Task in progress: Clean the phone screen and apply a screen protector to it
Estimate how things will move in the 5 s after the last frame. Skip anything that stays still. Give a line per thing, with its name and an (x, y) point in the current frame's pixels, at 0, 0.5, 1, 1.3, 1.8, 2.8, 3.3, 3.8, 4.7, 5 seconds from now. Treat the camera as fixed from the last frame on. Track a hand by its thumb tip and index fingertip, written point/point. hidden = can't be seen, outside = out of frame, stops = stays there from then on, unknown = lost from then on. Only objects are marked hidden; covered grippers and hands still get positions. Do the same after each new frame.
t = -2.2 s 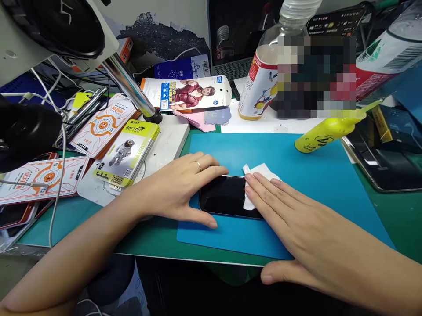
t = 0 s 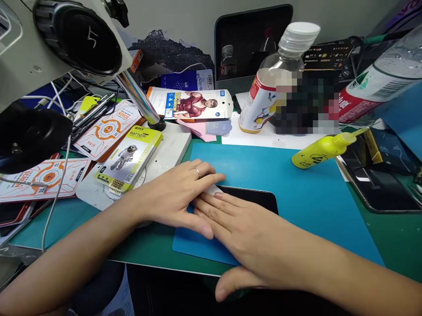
smartphone with black screen and silver frame: (239, 202) (240, 204) (238, 208) (237, 210) (240, 207) (237, 211) (237, 208) (237, 208) (237, 192) (238, 193)
white cleaning wipe: (212, 193) (218, 190) (216, 203) (219, 206) (217, 192) (220, 208) hidden hidden (241, 191) (244, 191)
left hand: (219, 243)/(227, 181) (219, 242)/(227, 181) (219, 239)/(227, 178) (221, 238)/(228, 179) (221, 236)/(228, 177) (217, 241)/(228, 184) (215, 231)/(227, 185) (211, 220)/(219, 188) (211, 203)/(214, 176) (213, 204)/(216, 176)
right hand: (212, 298)/(192, 207) (204, 263)/(196, 207) (210, 253)/(204, 205) (216, 242)/(209, 202) (214, 262)/(197, 209) (227, 259)/(210, 209) unknown

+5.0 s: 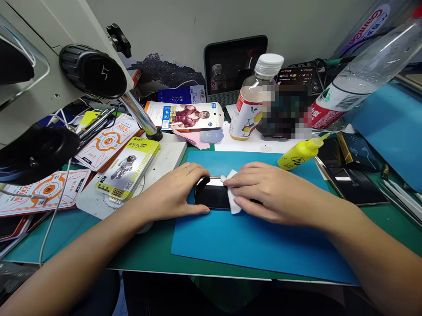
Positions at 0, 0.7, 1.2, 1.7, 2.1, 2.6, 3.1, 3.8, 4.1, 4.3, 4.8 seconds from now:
white cleaning wipe: (234, 192) (242, 188) (258, 190) (263, 199) (265, 189) (260, 190) (266, 190) (249, 184) (255, 192) (253, 199) (254, 194)
right hand: (234, 196)/(228, 194) (247, 186)/(240, 185) (262, 208)/(248, 186) (266, 228)/(248, 196) (266, 198)/(254, 186) (264, 214)/(250, 196) (266, 212)/(254, 198) (260, 222)/(240, 187) (262, 205)/(253, 200) (266, 216)/(255, 208) (262, 201)/(247, 199)

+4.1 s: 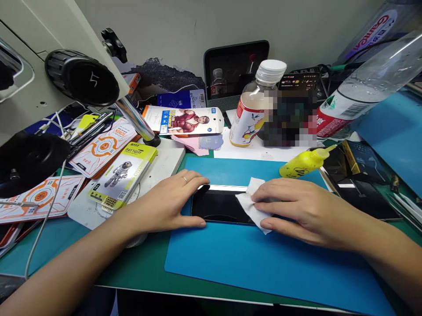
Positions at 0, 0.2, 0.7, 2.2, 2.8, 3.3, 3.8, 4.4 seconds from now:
white cleaning wipe: (255, 205) (253, 213) (254, 207) (198, 200) (246, 215) (251, 203) (210, 191) (226, 213)
left hand: (206, 221)/(209, 186) (207, 222)/(209, 186) (207, 221)/(210, 188) (200, 223)/(213, 179) (211, 232)/(218, 187) (206, 228)/(219, 182) (204, 246)/(212, 160) (209, 242)/(215, 179)
right hand: (263, 220)/(253, 213) (267, 234)/(254, 223) (262, 216)/(246, 212) (184, 279)/(185, 199) (251, 308)/(240, 219) (254, 282)/(244, 203) (205, 274)/(204, 191) (236, 308)/(220, 217)

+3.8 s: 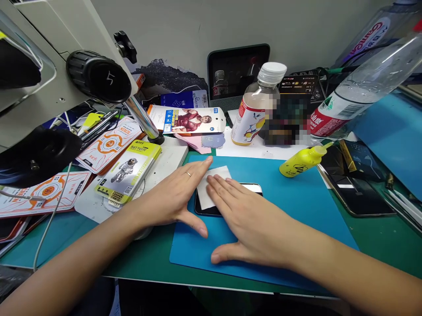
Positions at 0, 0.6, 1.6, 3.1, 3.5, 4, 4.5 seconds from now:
white cleaning wipe: (213, 187) (228, 208) (211, 187) (284, 206) (291, 199) stops
left hand: (208, 238)/(216, 157) (213, 234)/(218, 175) (212, 225)/(214, 170) (215, 227)/(217, 177) (216, 227)/(216, 177) (210, 230)/(205, 182) (210, 228)/(204, 183)
right hand: (209, 265)/(207, 187) (238, 297)/(223, 212) (210, 266)/(202, 188) (307, 223)/(289, 207) (294, 231)/(263, 222) (218, 215)/(214, 191) (218, 212)/(210, 191)

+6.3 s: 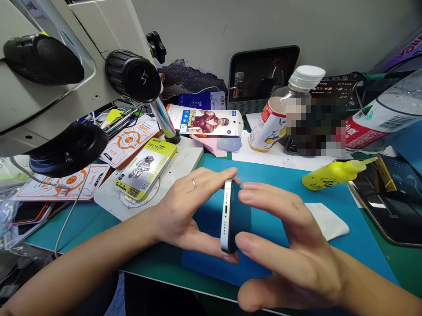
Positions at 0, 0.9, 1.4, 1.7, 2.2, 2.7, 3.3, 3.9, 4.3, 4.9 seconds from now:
smartphone with black screen and silver frame: (229, 216) (226, 212) (229, 212) (231, 212) (230, 213) (230, 213) (229, 211) (232, 218) (232, 217) (235, 222)
left hand: (240, 268)/(250, 169) (236, 262)/(241, 174) (237, 258)/(243, 177) (239, 256)/(243, 178) (243, 261)/(243, 179) (243, 264)/(244, 179) (241, 260)/(243, 176) (240, 282)/(239, 177) (240, 278)/(240, 179) (245, 291)/(240, 183)
right hand: (238, 297)/(231, 244) (235, 220)/(205, 172) (228, 230)/(205, 172) (228, 230)/(203, 174) (229, 228)/(203, 174) (230, 229)/(202, 174) (228, 222)/(204, 168) (237, 244)/(219, 160) (236, 237)/(223, 163) (243, 250)/(224, 164)

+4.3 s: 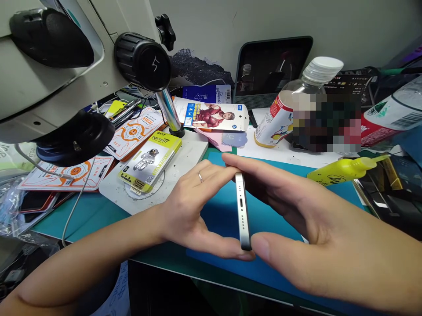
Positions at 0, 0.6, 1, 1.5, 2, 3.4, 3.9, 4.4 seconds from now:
smartphone with black screen and silver frame: (243, 211) (246, 215) (246, 220) stops
left hand: (250, 269)/(252, 172) (257, 281)/(253, 176) (262, 272)/(253, 177) (263, 276)/(254, 181) (268, 290)/(257, 188) (260, 291)/(253, 182) (259, 282)/(256, 178) (262, 279)/(254, 182)
right hand: (246, 229)/(233, 156) (252, 242)/(234, 158) (242, 244)/(230, 158) (250, 248)/(236, 162) (255, 252)/(233, 171) unknown

